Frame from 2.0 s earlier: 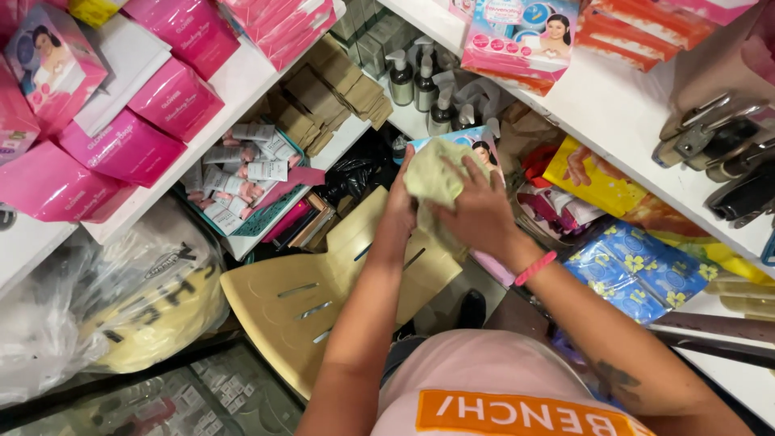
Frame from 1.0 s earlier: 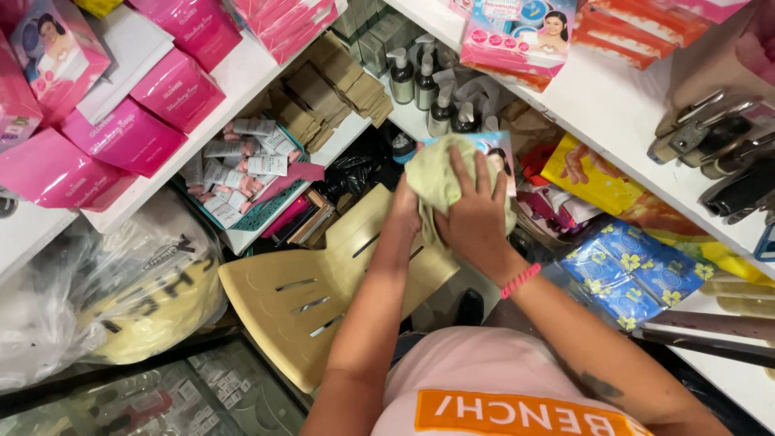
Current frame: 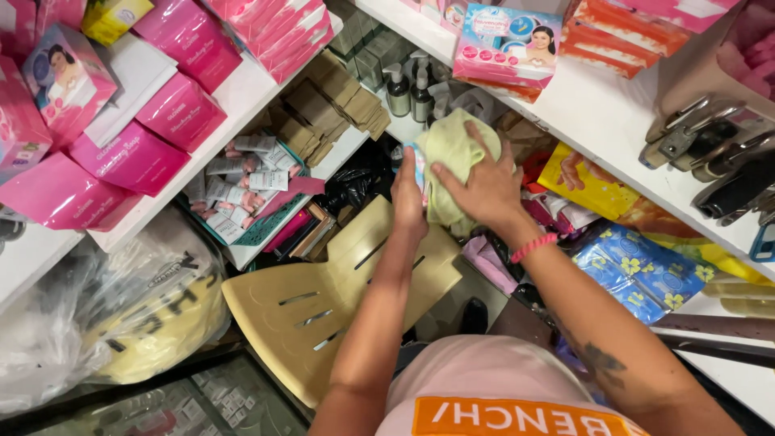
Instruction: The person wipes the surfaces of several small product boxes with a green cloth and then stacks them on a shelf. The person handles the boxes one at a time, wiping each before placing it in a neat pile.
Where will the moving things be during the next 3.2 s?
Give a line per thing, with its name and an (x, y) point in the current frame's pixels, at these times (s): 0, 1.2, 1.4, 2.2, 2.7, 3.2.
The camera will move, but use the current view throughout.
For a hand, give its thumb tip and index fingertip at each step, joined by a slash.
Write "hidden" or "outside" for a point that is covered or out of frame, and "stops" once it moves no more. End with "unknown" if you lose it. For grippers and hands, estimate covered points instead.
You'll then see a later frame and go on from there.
green cloth: (455, 155) (506, 184) (512, 184) (502, 175) (527, 157) (566, 78)
blue and pink product box: (421, 170) (457, 178) (460, 177) (464, 187) (471, 110) (517, 39)
left hand: (405, 152)/(421, 151) (419, 150)/(440, 154) (432, 154)/(443, 158) (443, 157)/(459, 158) (416, 79)/(442, 89) (462, 15)/(465, 16)
right hand: (436, 172)/(470, 184) (497, 168)/(490, 162) (513, 141)/(515, 149) (486, 121)/(511, 157) (500, 173)/(507, 149) (540, 92)/(553, 75)

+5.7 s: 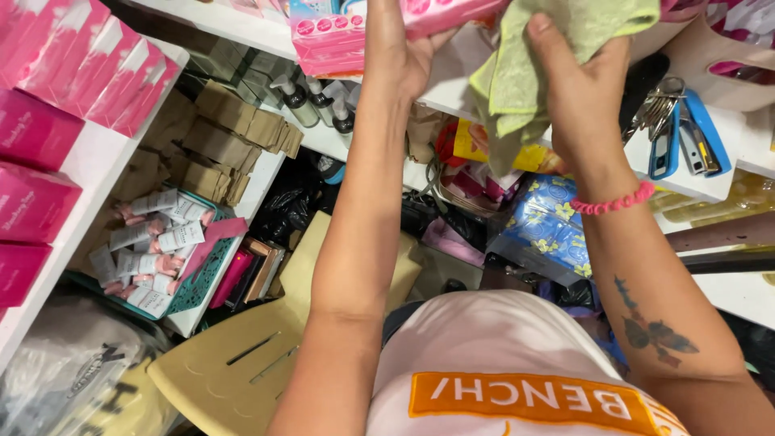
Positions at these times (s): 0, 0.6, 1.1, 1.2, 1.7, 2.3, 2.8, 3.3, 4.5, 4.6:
green cloth: (539, 61) (345, 57) (286, 126) (294, 123) (298, 146) (303, 178) (351, 188) (373, 173) (406, 45) (405, 45)
blue and pink product box: (451, 12) (291, 46) (272, 172) (278, 175) (277, 192) (273, 195) (298, 204) (307, 180) (338, 3) (330, 2)
left hand: outside (293, 65)/(311, 50) (257, 160)/(276, 150) (262, 162)/(279, 154) (261, 179)/(279, 166) (262, 192)/(276, 179) (260, 198)/(276, 191) (267, 176)/(283, 165) outside outside
right hand: (543, 19)/outside (320, 75)/(381, 73) (270, 145)/(297, 105) (276, 141)/(306, 109) (285, 163)/(322, 141) (287, 206)/(318, 161) (340, 150)/(333, 162) (352, 138)/(375, 142) (384, 73)/(386, 59) (384, 73)/(386, 61)

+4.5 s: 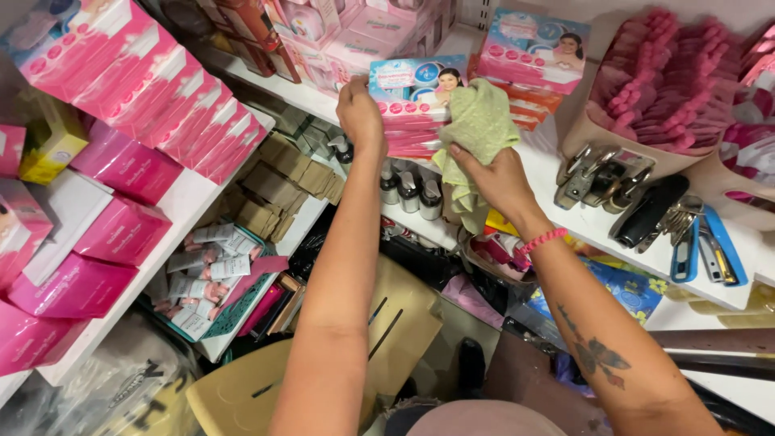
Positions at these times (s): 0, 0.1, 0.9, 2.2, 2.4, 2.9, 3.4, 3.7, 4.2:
green cloth: (477, 131) (476, 131) (549, 107) (618, 137) (593, 163) (504, 129) (344, 246) (355, 206) (368, 230)
blue and pink product box: (534, 48) (534, 48) (538, 17) (568, 50) (523, 91) (439, 193) (384, 194) (354, 261) (361, 274)
left hand: (354, 77)/(369, 76) (346, 69)/(368, 74) (533, 37)/(475, 11) (512, 66)/(512, 54) (477, 105)/(474, 84) (398, 174)/(424, 167) (313, 236)/(336, 221) (312, 250)/(341, 237) (325, 255)/(350, 247)
right hand: (455, 152)/(456, 139) (455, 153)/(456, 141) (534, 114)/(540, 92) (587, 152)/(594, 125) (580, 179)/(582, 151) (464, 174)/(491, 136) (326, 290)/(369, 281) (338, 224)/(381, 224) (348, 249)/(389, 246)

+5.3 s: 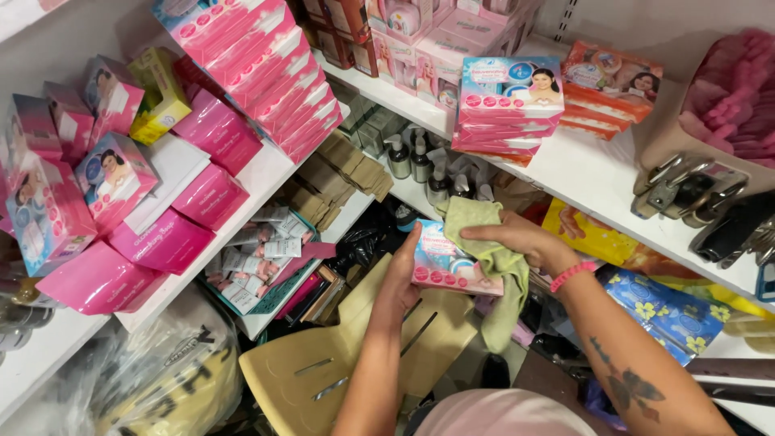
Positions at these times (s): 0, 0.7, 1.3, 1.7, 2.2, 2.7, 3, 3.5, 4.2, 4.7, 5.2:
green cloth: (490, 254) (452, 217) (555, 195) (586, 93) (655, 85) (657, 115) (652, 106) (654, 91) (678, 83) (723, 86) (632, 233)
blue and pink product box: (454, 259) (418, 239) (481, 159) (507, 64) (501, 52) (537, 56) stops
orange product box: (612, 75) (612, 75) (612, 75) (612, 75) (612, 75) (612, 75) (617, 64) (611, 57) (623, 52) (661, 46) (548, 199)
left hand: (419, 226)/(441, 233) (406, 217)/(422, 220) (446, 158)/(433, 142) (474, 55)/(466, 49) (455, 35)/(454, 43) (631, 120)/(625, 81) (612, 90)/(573, 58) (611, 85)/(555, 62) (624, 63)/(576, 52) (642, 49)/(599, 47) (498, 189)/(531, 179)
right hand: (468, 233)/(464, 228) (436, 247)/(468, 234) (523, 206)/(532, 186) (559, 108)/(573, 93) (629, 88)/(643, 76) (635, 123)/(647, 127) (629, 120)/(647, 107) (630, 108)/(655, 95) (644, 105)/(656, 89) (674, 100)/(677, 90) (614, 256)/(619, 234)

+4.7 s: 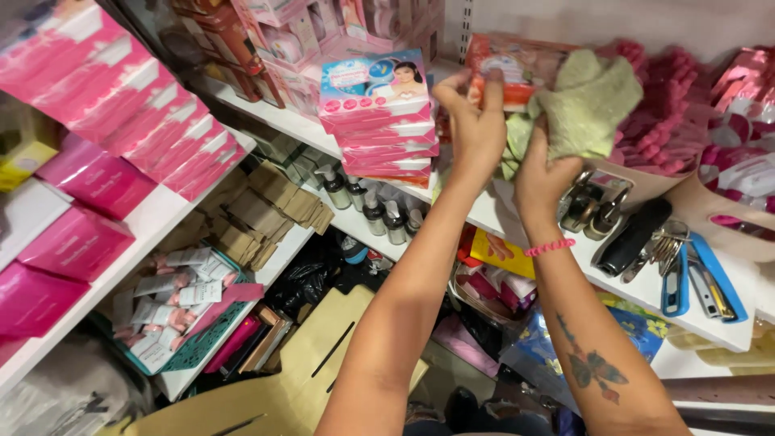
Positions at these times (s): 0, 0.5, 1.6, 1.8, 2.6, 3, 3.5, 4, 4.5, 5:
green cloth: (581, 107) (508, 268) (382, 258) (355, 302) (335, 319) (372, 239) (416, 173) (423, 97) (531, 141) (539, 156)
orange product box: (515, 70) (418, 237) (368, 307) (406, 273) (346, 279) (348, 287) (359, 147) (374, 95) (379, 91) (379, 91)
orange product box: hidden (476, 138) (476, 138) (476, 138) (476, 138) (476, 138) (476, 138) (476, 138) (476, 138) (492, 122)
left hand: (493, 75)/(460, 75) (363, 230)/(404, 215) (335, 289)/(375, 284) (341, 295)/(372, 288) (294, 286)/(338, 269) (300, 272)/(347, 262) (296, 138)/(312, 125) (319, 74)/(342, 80) (332, 154)/(319, 137) (509, 163)/(462, 120)
right hand: (539, 123)/(542, 114) (496, 294)/(495, 270) (370, 286)/(398, 274) (347, 343)/(358, 308) (330, 369)/(341, 330) (355, 256)/(392, 262) (391, 209)/(401, 191) (403, 128)/(417, 116) (510, 138)/(532, 137) (515, 173)/(519, 168)

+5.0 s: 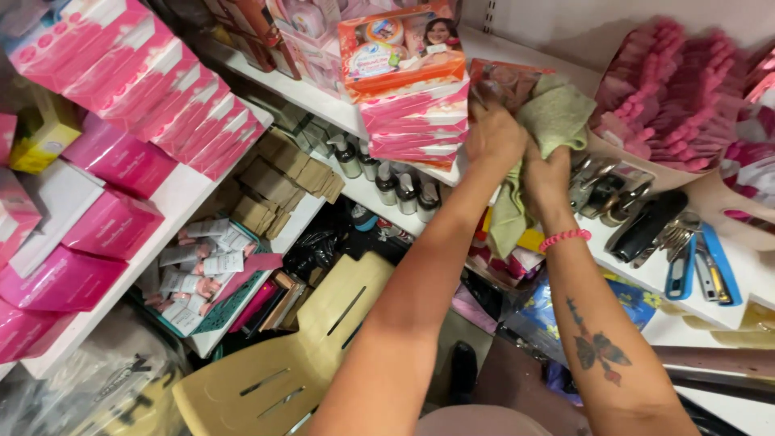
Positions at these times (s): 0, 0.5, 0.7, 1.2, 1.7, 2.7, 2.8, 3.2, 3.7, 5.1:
green cloth: (551, 121) (558, 88) (579, 59) (633, 178) (445, 269) (372, 298) (367, 296) (372, 242) (386, 256) (337, 281)
orange product box: (506, 85) (497, 79) (510, 60) (543, 145) (375, 247) (367, 262) (366, 262) (358, 277) (348, 269) hidden
left hand: (521, 128)/(476, 82) (524, 94)/(497, 86) (528, 68)/(484, 59) (500, 178)/(469, 148) (338, 251)/(360, 240) (333, 275)/(352, 267) (329, 270)/(350, 263) (341, 267)/(364, 262) (322, 261)/(352, 252) (341, 279)/(349, 261)
right hand: (526, 139)/(530, 133) (529, 118)/(546, 103) (550, 94)/(576, 64) (580, 189)/(628, 175) (429, 291)/(435, 268) (370, 344)/(384, 328) (383, 336)/(394, 322) (362, 273)/(392, 261) (393, 291)/(392, 264) (327, 332)/(361, 306)

